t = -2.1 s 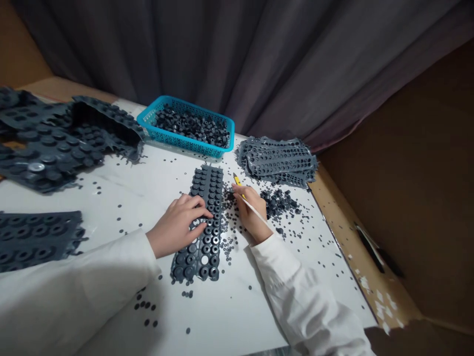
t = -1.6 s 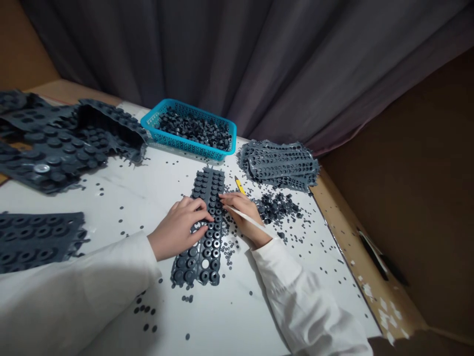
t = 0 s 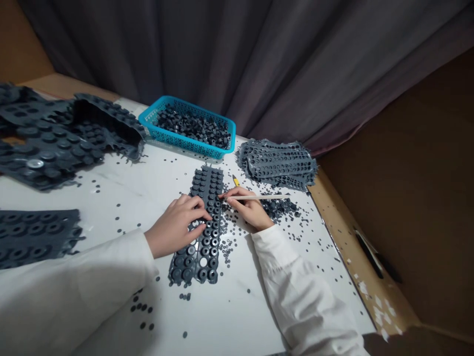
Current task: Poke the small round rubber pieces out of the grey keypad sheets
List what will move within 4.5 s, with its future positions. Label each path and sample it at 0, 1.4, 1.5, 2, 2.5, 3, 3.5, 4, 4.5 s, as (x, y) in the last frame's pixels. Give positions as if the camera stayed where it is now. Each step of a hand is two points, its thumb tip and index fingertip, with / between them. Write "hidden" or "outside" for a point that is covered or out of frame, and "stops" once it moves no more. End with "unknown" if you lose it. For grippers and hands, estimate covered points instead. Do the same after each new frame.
thin pale wooden stick: (257, 198) (256, 196) (256, 196) (259, 198) (262, 195) (255, 204) (256, 203) (247, 203) (251, 187)
left hand: (205, 223)/(210, 221) (217, 198)/(216, 198) (217, 198)/(216, 198) (218, 197)/(216, 199) (217, 198)/(216, 196) stops
right hand: (227, 199)/(225, 198) (227, 197)/(225, 197) (228, 197)/(225, 197) (229, 195)/(225, 196) (232, 192)/(228, 192) (226, 198)/(222, 197) (230, 188)/(224, 184) (224, 190)/(219, 188) (226, 184)/(224, 184)

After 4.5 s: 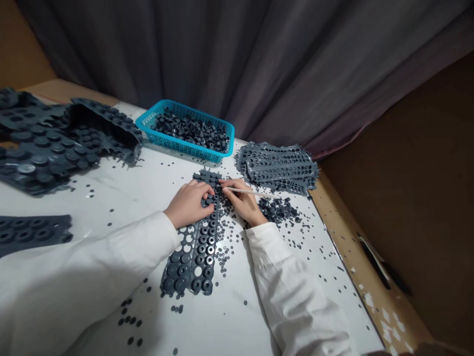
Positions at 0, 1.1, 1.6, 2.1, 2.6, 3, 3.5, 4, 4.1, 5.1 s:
thin pale wooden stick: (249, 192) (252, 187) (245, 194) (247, 187) (248, 182) (245, 184) (247, 182) (240, 189) (242, 194) (244, 191)
right hand: (223, 189)/(221, 188) (224, 182)/(222, 183) (226, 180)/(222, 178) (223, 180)/(220, 179) (224, 174)/(221, 173) (218, 177)/(215, 177) (220, 177)/(216, 176) (218, 181)/(214, 179) (219, 181)/(214, 179) (218, 184)/(216, 184)

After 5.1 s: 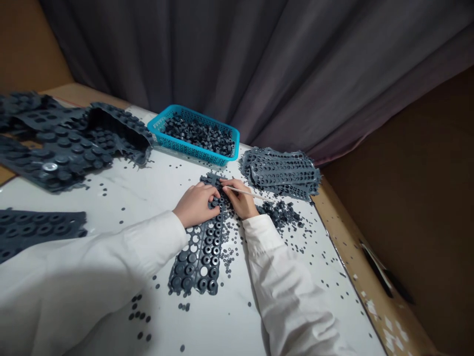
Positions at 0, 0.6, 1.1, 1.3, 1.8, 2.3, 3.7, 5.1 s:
thin pale wooden stick: (249, 194) (246, 195) (251, 193) (250, 193) (250, 201) (247, 195) (251, 205) (246, 215)
left hand: (217, 206)/(219, 200) (216, 206)/(219, 200) (217, 206)/(219, 200) (217, 206)/(218, 200) (217, 206)/(219, 200) (217, 205)/(218, 200) (214, 198)/(218, 192) (212, 201)/(216, 187)
right hand: (224, 187)/(221, 186) (223, 186)/(219, 186) (227, 187)/(223, 187) (224, 189)/(221, 189) (227, 185)/(222, 183) (223, 191)/(220, 190) (224, 197)/(220, 196) (221, 202)/(216, 201)

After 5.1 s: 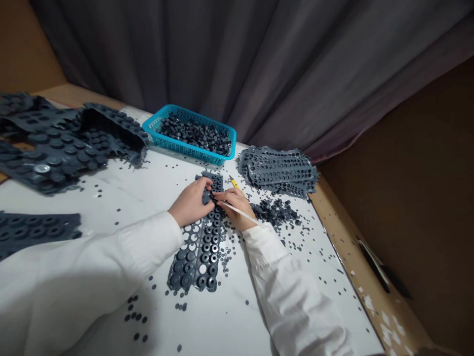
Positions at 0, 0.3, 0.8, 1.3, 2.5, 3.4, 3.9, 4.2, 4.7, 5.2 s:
thin pale wooden stick: (243, 214) (244, 211) (252, 210) (248, 211) (256, 214) (244, 213) (238, 216) (235, 227) (242, 211) (235, 225)
left hand: (209, 201)/(213, 186) (210, 201)/(214, 186) (207, 197)/(213, 186) (208, 197)/(214, 188) (208, 195)/(212, 186) (203, 226)/(207, 221) (201, 226)/(199, 214) stops
right hand: (217, 202)/(213, 201) (224, 193)/(218, 192) (219, 207)/(216, 206) (227, 201)/(222, 200) (224, 208)/(221, 207) (219, 202)/(214, 199) (207, 213)/(202, 211) (205, 214)/(198, 213) (209, 207)/(205, 206) (205, 214)/(198, 212)

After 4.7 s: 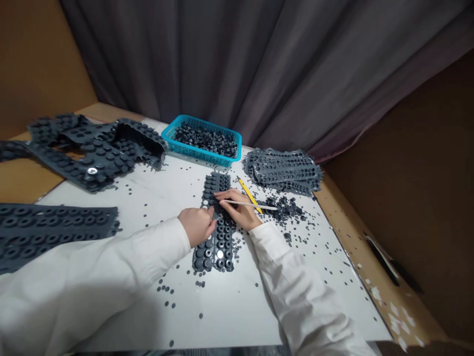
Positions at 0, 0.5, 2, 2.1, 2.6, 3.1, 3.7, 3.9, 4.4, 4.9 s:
thin pale wooden stick: (250, 205) (244, 218) (248, 209) (249, 206) (245, 215) (245, 211) (243, 210) (240, 211) (242, 192) (242, 200)
right hand: (221, 201)/(217, 201) (218, 208)/(211, 207) (220, 204)/(216, 204) (220, 205)/(217, 203) (218, 208)/(213, 208) (222, 200)/(215, 198) (218, 201)/(211, 200) (219, 195)/(212, 194) (218, 193)/(215, 192) (220, 189)/(214, 189)

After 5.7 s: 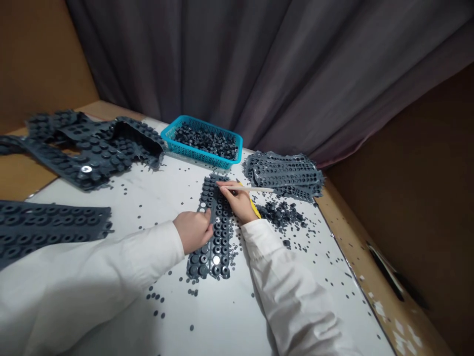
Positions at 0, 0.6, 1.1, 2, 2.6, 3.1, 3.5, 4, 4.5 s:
thin pale wooden stick: (248, 189) (235, 207) (241, 190) (241, 195) (239, 191) (241, 180) (244, 185) (268, 175) (256, 278)
left hand: (210, 224)/(209, 210) (210, 225)/(209, 210) (210, 225)/(210, 210) (210, 225)/(210, 210) (210, 225)/(210, 211) (209, 226)/(210, 210) (209, 225)/(210, 211) (206, 221)/(208, 212) (194, 269)/(202, 263)
right hand: (221, 187)/(217, 185) (214, 195)/(211, 193) (220, 183)/(218, 182) (222, 179)/(218, 180) (217, 181)/(214, 180) (217, 178)/(216, 178) (227, 172)/(223, 173) (235, 171)/(234, 173) (216, 266)/(214, 266)

